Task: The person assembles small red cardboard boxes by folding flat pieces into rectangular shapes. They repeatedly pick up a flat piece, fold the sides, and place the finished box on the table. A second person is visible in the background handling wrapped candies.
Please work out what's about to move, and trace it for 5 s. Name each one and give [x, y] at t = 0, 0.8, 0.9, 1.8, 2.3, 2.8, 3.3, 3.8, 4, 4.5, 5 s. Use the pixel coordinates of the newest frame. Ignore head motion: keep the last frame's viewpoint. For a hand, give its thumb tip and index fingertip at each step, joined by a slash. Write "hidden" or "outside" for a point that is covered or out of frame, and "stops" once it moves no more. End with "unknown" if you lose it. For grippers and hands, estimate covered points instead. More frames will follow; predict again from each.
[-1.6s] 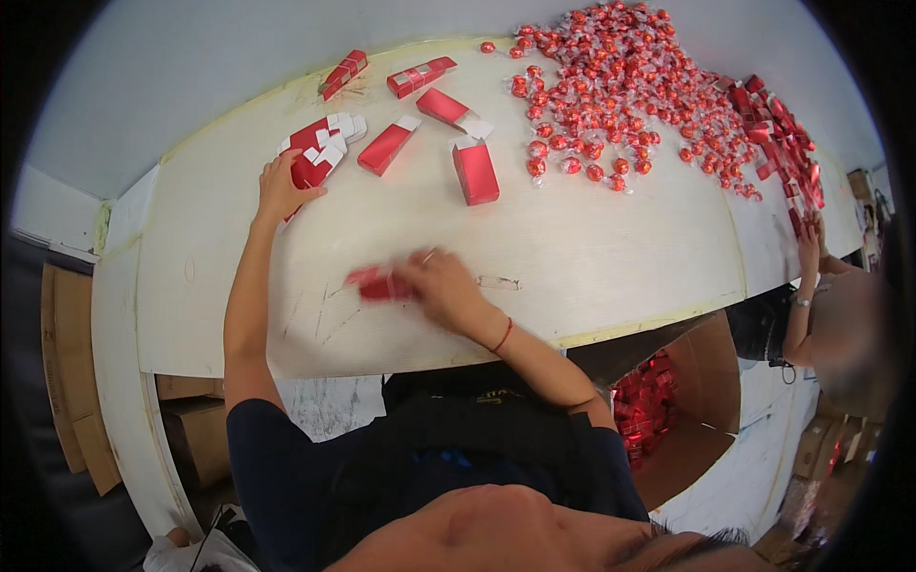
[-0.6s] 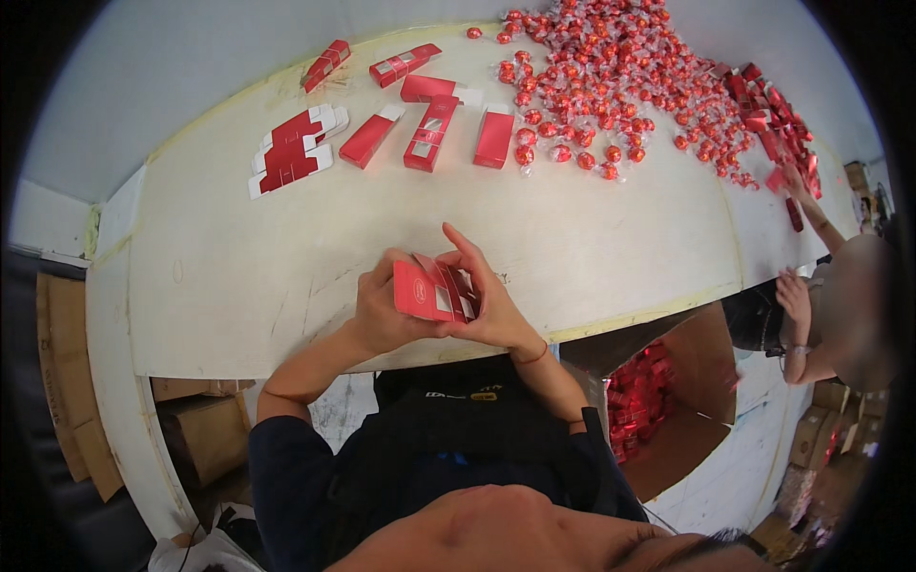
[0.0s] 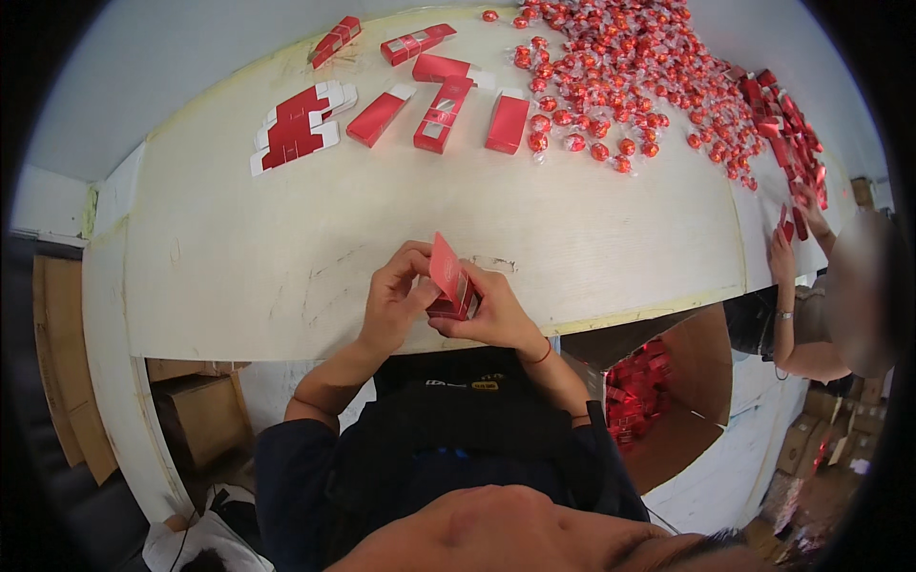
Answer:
red cardboard box: [451, 286] [485, 321] [484, 324] [485, 333] [483, 335] [480, 333] [482, 340] [477, 335] [444, 263] [466, 119] [466, 119]
red cardboard box: hidden hidden hidden hidden hidden hidden hidden hidden hidden [295, 115] [461, 266]
stack of flat red box blanks: [298, 127] [298, 127] [298, 127] [298, 127] [298, 127] [298, 127] [298, 127] [298, 127] [298, 127] [310, 107] [298, 115]
left hand: [429, 278]/[442, 265] [491, 358]/[483, 289] [492, 359]/[485, 290] [490, 366]/[484, 303] [488, 366]/[484, 301] [484, 363]/[481, 302] [483, 371]/[486, 311] [484, 353]/[484, 298] [438, 249]/[440, 209] [291, 149]/[281, 142] [462, 278]/[450, 232]
right hand: [435, 327]/[437, 273] [489, 336]/[495, 283] [489, 340]/[496, 287] [520, 320]/[499, 288] [526, 319]/[495, 254] [519, 328]/[491, 241] [511, 310]/[453, 281] [477, 284]/[455, 269] [460, 275]/[464, 223] [461, 239]/[488, 187] [444, 325]/[451, 211]

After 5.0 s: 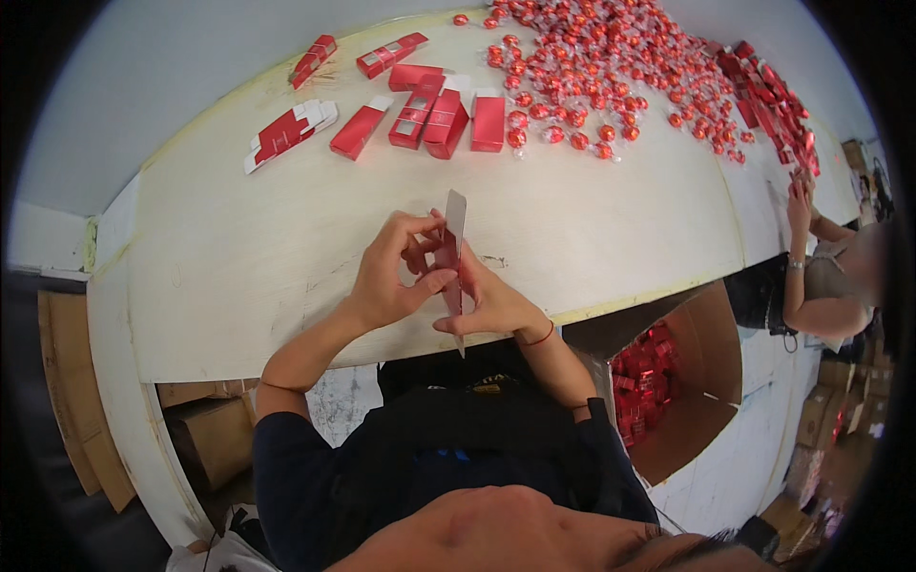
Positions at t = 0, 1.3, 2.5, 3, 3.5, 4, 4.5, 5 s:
red cardboard box: [449, 266] [446, 283] [451, 303] [459, 322] [459, 322] [461, 328] [457, 321] [343, 168]
red cardboard box: hidden [514, 201] [514, 201] [514, 201] [514, 201] [514, 201] [514, 201] [505, 283]
left hand: [452, 278]/[436, 234] [451, 304]/[448, 282] [462, 328]/[433, 266] [487, 365]/[471, 291] [486, 360]/[469, 290] [485, 363]/[477, 304] [469, 359]/[462, 296] [473, 347]/[478, 294]
right hand: [438, 325]/[437, 213] [444, 332]/[438, 237] [450, 328]/[464, 277] [523, 333]/[483, 295] [502, 301]/[497, 275] [493, 308]/[454, 271] [486, 296]/[457, 264] [498, 360]/[484, 299]

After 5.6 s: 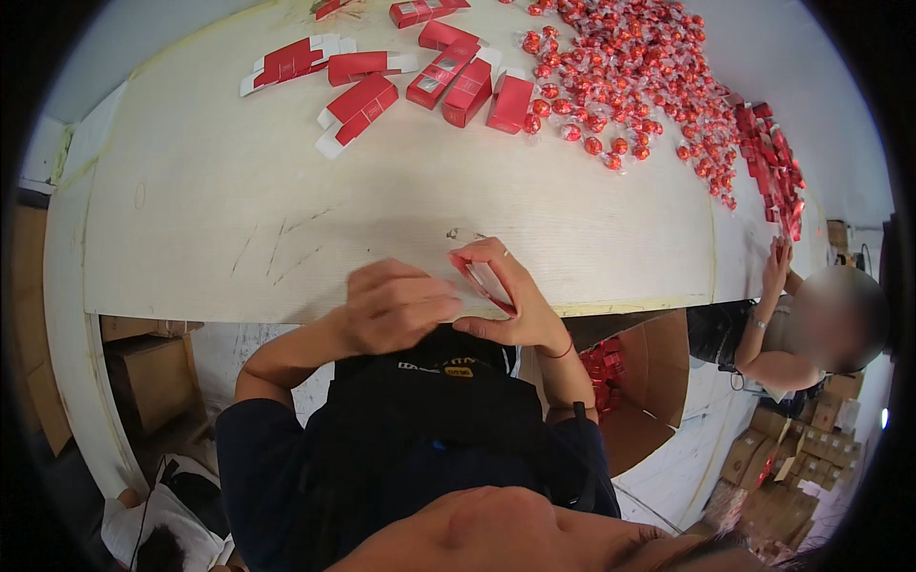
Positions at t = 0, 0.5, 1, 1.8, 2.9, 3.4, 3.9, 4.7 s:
red cardboard box: [482, 283] [477, 284] [486, 262] [465, 274] [442, 268] [447, 267] [442, 263] [471, 133]
left hand: [445, 306]/[446, 297] [469, 315]/[472, 302] [457, 284]/[435, 264] [457, 268]/[438, 247] [435, 293]/[436, 241] [441, 291]/[443, 242] [439, 285]/[435, 235] [283, 85]/[278, 47]
right hand: [460, 326]/[455, 255] [453, 351]/[441, 266] [483, 308]/[469, 238] [450, 303]/[474, 239] [470, 270]/[467, 226] [481, 258]/[476, 218] [479, 256]/[471, 217] [457, 201]/[493, 155]

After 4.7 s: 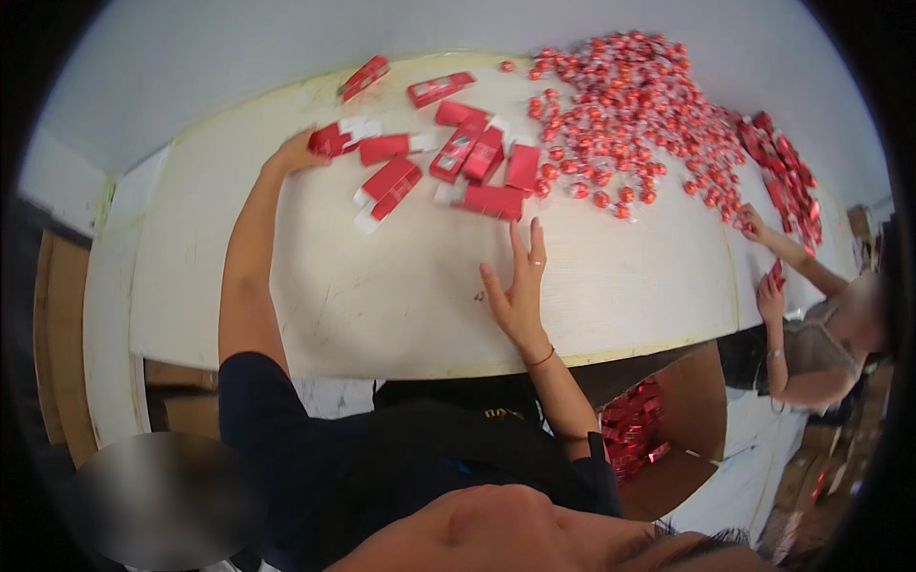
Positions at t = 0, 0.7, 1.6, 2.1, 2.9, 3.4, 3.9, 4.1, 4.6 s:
red cardboard box: [329, 139] [465, 271] [468, 309] [463, 343] [479, 332] [495, 360] stops
left hand: [327, 164]/[319, 128] [462, 318]/[455, 241] [462, 338]/[465, 305] [438, 336]/[444, 329] [480, 363]/[476, 307] [506, 389]/[504, 331] [504, 388]/[502, 336] [505, 395]/[502, 354] [505, 391]/[504, 332]
right hand: [486, 268]/[514, 225] [437, 311]/[463, 233] [454, 349]/[461, 311] [450, 375]/[450, 306] [465, 352]/[484, 314] [563, 360]/[501, 345] [509, 311]/[489, 313] [486, 329]/[485, 298] [521, 310]/[515, 303]

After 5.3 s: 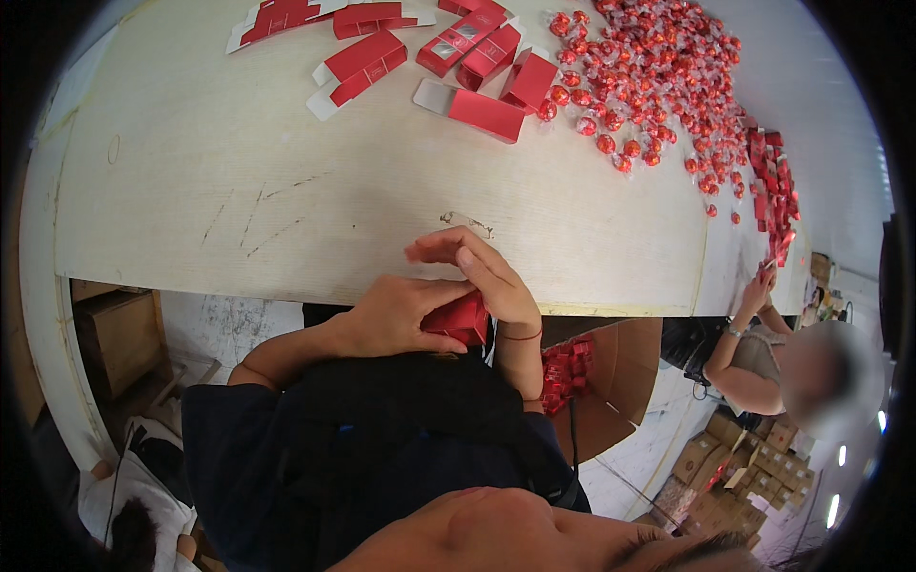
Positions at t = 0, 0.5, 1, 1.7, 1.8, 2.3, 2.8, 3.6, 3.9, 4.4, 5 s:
red cardboard box: [457, 316] [449, 315] [406, 260] [466, 138] stops
red cardboard box: hidden hidden hidden [394, 127] [418, 167] [389, 216] [389, 221] [416, 231] [423, 249] [453, 260] [454, 291]
red cardboard box: hidden hidden hidden [434, 125] [456, 172] [458, 180] [481, 207] stops
left hand: [460, 352]/[475, 289] [453, 347]/[463, 284] [384, 238]/[401, 171] [380, 154]/[374, 61] [412, 224]/[428, 121] [395, 260]/[409, 193] [406, 271]/[403, 200] [426, 279]/[425, 228] [415, 267]/[423, 241] [449, 294]/[446, 233] [451, 336]/[455, 254]
right hand: [455, 253]/[426, 238] [452, 242]/[415, 236] [438, 259]/[439, 208] [413, 217]/[470, 140] [398, 232]/[449, 120] [402, 236]/[426, 141] [384, 315]/[470, 177] [408, 295]/[424, 230] [403, 298]/[417, 238] [434, 283]/[464, 230] [511, 311]/[486, 253]

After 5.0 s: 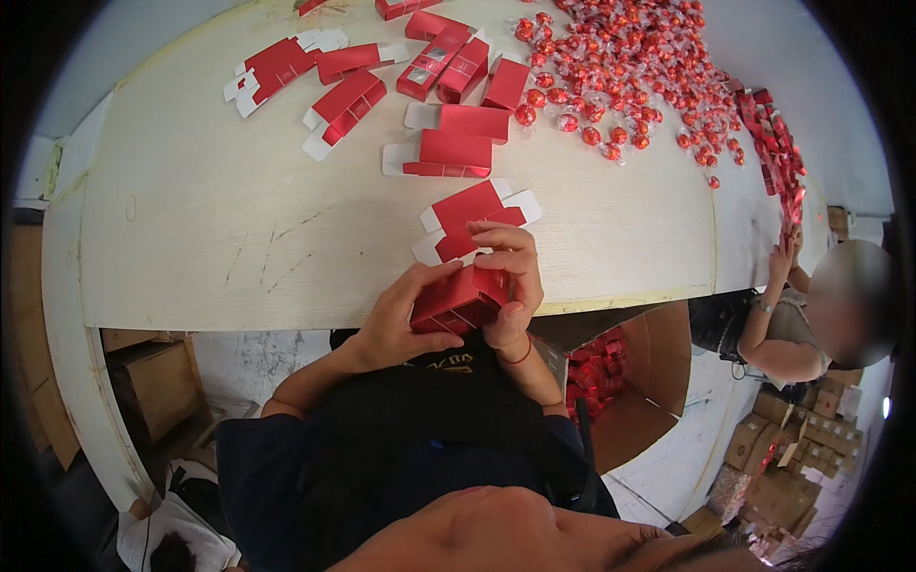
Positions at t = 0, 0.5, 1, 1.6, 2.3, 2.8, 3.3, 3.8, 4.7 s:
red cardboard box: [459, 299] [464, 300] [459, 304] [455, 313] [355, 130] stops
red cardboard box: [477, 216] [477, 216] [477, 216] [477, 216] [460, 252] [453, 276] [446, 276] [454, 267] [443, 266]
left hand: [462, 342]/[455, 264] [462, 339]/[457, 269] [459, 340]/[452, 273] [457, 348]/[456, 287] [449, 286]/[452, 218] [453, 299]/[460, 239] [452, 304]/[456, 240] [443, 301]/[448, 231] [444, 287]/[437, 241]
right hand: [507, 306]/[479, 257] [524, 278]/[489, 275] [483, 257]/[503, 284] [475, 263]/[479, 274] [474, 279]/[492, 223] [475, 296]/[484, 277] [524, 256]/[491, 242] [475, 279]/[484, 241] [465, 306]/[563, 241]

